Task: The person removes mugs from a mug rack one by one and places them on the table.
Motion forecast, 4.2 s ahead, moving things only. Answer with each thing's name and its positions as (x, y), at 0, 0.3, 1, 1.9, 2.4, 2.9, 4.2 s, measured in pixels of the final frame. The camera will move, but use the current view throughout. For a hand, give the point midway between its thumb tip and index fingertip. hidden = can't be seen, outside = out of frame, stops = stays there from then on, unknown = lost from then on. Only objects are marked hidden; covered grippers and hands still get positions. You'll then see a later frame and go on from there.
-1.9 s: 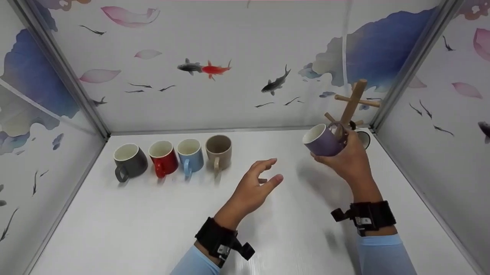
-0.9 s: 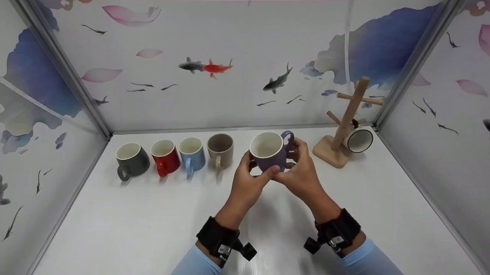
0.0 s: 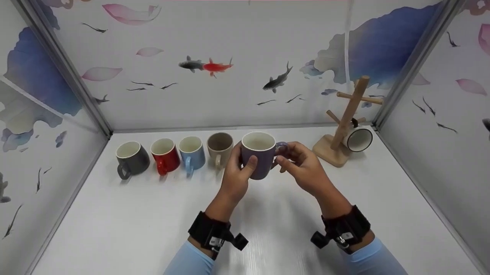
purple mug: (259, 154) (256, 157) (257, 159) (259, 151) (251, 151) (248, 149) (247, 149)
left hand: (257, 147) (252, 148) (253, 151) (241, 148) (240, 148) (241, 148) (267, 159)
right hand: (280, 156) (282, 157) (282, 166) (272, 163) (260, 160) (252, 159) (276, 160)

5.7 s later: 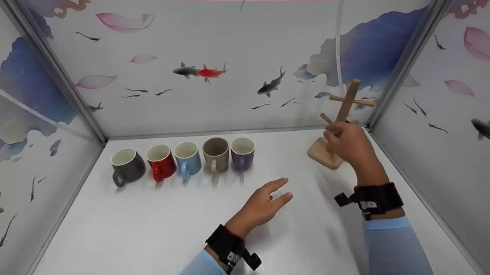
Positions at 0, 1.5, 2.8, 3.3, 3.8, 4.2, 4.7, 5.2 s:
white mug with black rim and handle: (349, 140) (349, 140) (331, 150) (326, 151) stops
right hand: (327, 132) (352, 83) (350, 87) (349, 87) (359, 93) (361, 120) (346, 145) (334, 150)

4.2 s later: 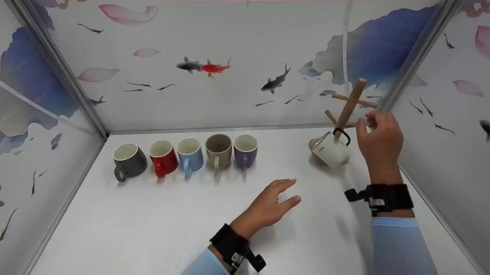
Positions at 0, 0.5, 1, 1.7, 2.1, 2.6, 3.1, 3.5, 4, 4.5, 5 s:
white mug with black rim and handle: (331, 150) (331, 150) (331, 148) (331, 147) (330, 148) (326, 149) (293, 146) (277, 150) (263, 156) (256, 154) (257, 158)
left hand: (301, 188) (299, 186) (303, 187) (305, 183) (302, 181) (301, 181) (278, 162) (275, 157) (270, 156) (264, 155) (265, 161)
right hand: (367, 120) (350, 144) (338, 149) (335, 151) (334, 153) (331, 154) (298, 152) (282, 158) (268, 166) (286, 151) (284, 165)

